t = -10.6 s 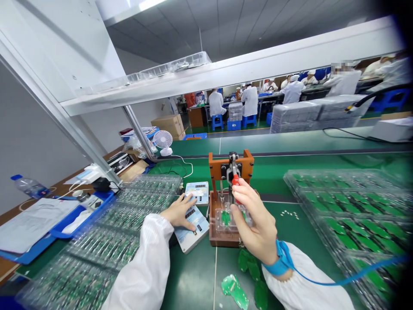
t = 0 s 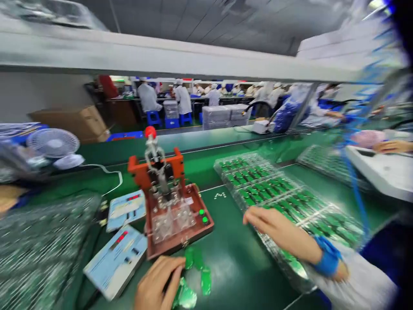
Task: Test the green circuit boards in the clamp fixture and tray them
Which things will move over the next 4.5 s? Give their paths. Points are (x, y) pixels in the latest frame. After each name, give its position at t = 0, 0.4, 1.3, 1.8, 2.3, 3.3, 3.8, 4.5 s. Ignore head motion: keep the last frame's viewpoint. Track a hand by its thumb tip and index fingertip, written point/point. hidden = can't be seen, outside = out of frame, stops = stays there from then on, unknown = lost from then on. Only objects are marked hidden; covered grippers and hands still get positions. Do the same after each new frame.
red-handled clamp lever: (150, 133) (150, 133) (150, 133) (150, 133) (150, 133) (150, 133) (149, 133) (151, 193)
green circuit board: (179, 291) (179, 291) (174, 295) (171, 293) (162, 272) (159, 231) stops
green circuit board: (198, 260) (198, 264) (199, 265) (183, 223) (180, 220) (174, 225) stops
left hand: (180, 273)/(185, 268) (166, 301)/(174, 297) outside/(177, 295) (168, 309)/(172, 296) (162, 285)/(163, 274) (166, 252)/(168, 256) (192, 270)/(197, 267) (194, 267)/(198, 266)
right hand: (244, 215)/(243, 226) (200, 271)/(197, 271) (201, 278)/(195, 267) (184, 227)/(180, 221) (183, 226)/(177, 220) (197, 194)/(193, 192) (137, 108)/(142, 129) (170, 211)/(142, 207)

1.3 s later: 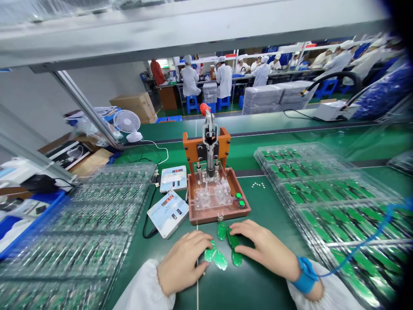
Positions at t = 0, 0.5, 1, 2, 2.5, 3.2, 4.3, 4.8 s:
red-handled clamp lever: (205, 109) (205, 109) (205, 109) (205, 109) (203, 107) (211, 160) stops
green circuit board: (210, 251) (207, 249) (204, 231) (203, 198) stops
green circuit board: (233, 239) (223, 198) (220, 196) stops
left hand: (203, 262)/(212, 252) (204, 259)/(208, 252) (203, 240)/(204, 232) (208, 217)/(209, 220) (228, 239)/(232, 239) (230, 238)/(233, 238) (232, 240)/(233, 239) (236, 248)/(234, 248)
right hand: (234, 249)/(229, 238) (222, 202)/(219, 196) (221, 202)/(217, 195) (241, 175)/(236, 172) (196, 80)/(196, 104) (222, 181)/(208, 168) (217, 187)/(212, 173) (219, 185)/(210, 173)

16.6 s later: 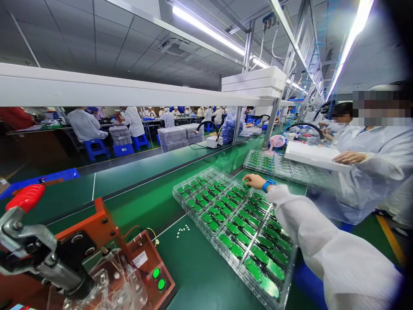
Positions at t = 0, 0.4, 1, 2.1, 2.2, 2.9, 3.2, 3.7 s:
green circuit board: outside outside outside outside (127, 309) outside outside outside
right hand: (241, 182)/(242, 180) (238, 181)/(238, 178) (220, 227)/(218, 223) outside outside/(121, 306) outside outside (137, 245)/(128, 241)

